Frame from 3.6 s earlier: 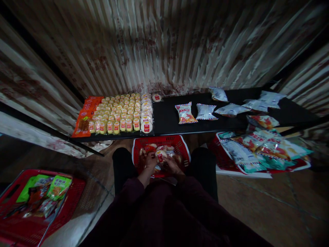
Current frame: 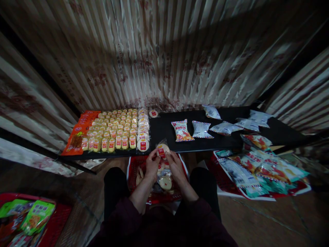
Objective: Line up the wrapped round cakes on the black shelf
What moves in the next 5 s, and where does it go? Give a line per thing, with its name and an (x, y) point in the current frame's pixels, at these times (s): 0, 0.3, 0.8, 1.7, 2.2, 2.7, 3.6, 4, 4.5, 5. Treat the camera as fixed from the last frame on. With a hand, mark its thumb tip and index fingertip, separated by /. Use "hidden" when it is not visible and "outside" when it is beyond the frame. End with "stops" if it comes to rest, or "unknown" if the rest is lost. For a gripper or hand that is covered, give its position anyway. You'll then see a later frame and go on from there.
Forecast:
wrapped round cake with red label: (162, 151) (161, 149) (160, 143) (160, 135) (160, 132) (159, 127) (157, 122) (157, 119) (157, 117) (155, 117)
left hand: (162, 156)/(159, 149) (158, 152)/(156, 147) (158, 148)/(156, 143) (160, 140)/(158, 134) (160, 136)/(158, 131) (160, 131)/(160, 126) (159, 125)/(158, 121) (159, 123)/(158, 119) stops
right hand: (166, 153)/(164, 152) (165, 151)/(166, 146) (165, 145)/(165, 141) (165, 137)/(164, 134) (164, 133)/(164, 131) (164, 129)/(163, 127) (163, 124)/(162, 122) (162, 121)/(161, 119) stops

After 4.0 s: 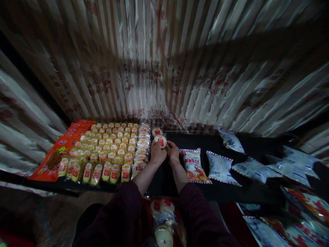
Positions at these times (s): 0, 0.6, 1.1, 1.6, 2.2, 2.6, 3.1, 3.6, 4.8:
wrapped round cake with red label: (160, 141) (160, 138) (158, 137) (158, 135) (157, 134) (157, 134) (156, 137) stops
left hand: (162, 148)/(162, 143) (163, 145)/(160, 139) (162, 145)/(160, 139) (162, 144)/(159, 138) (162, 144)/(159, 138) (161, 145)/(159, 137) (161, 149)/(161, 143) (162, 157)/(162, 151) (160, 192)/(164, 180)
right hand: (166, 145)/(165, 141) (166, 142)/(165, 139) (165, 142)/(164, 139) (166, 138)/(165, 136) (166, 134)/(162, 134) (168, 133)/(163, 134) (169, 140)/(164, 141) (167, 149)/(163, 149) (163, 179)/(158, 175)

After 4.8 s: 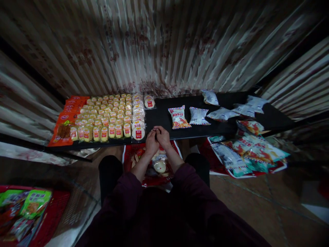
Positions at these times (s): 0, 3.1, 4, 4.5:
left hand: (156, 138)/(158, 131) (146, 165)/(144, 164) (150, 165)/(148, 164) (150, 163)/(147, 161)

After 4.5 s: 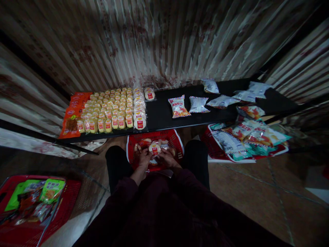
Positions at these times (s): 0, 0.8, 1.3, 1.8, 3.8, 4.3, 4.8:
wrapped round cake with red label: (155, 150) (157, 148) (155, 148) (154, 150) (163, 144) (165, 140) (163, 135)

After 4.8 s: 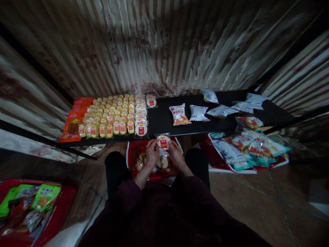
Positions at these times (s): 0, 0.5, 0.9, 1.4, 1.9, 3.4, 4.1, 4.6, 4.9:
wrapped round cake with red label: (163, 143) (162, 137) (162, 132) (160, 127) (158, 122) (156, 113) (155, 107) stops
left hand: (157, 147)/(160, 140) (155, 141)/(158, 135) (155, 138)/(158, 131) (157, 134)/(158, 127) (158, 131)/(159, 123) (159, 124)/(158, 116) (158, 116)/(156, 110) (157, 114)/(155, 109) (156, 114)/(155, 109)

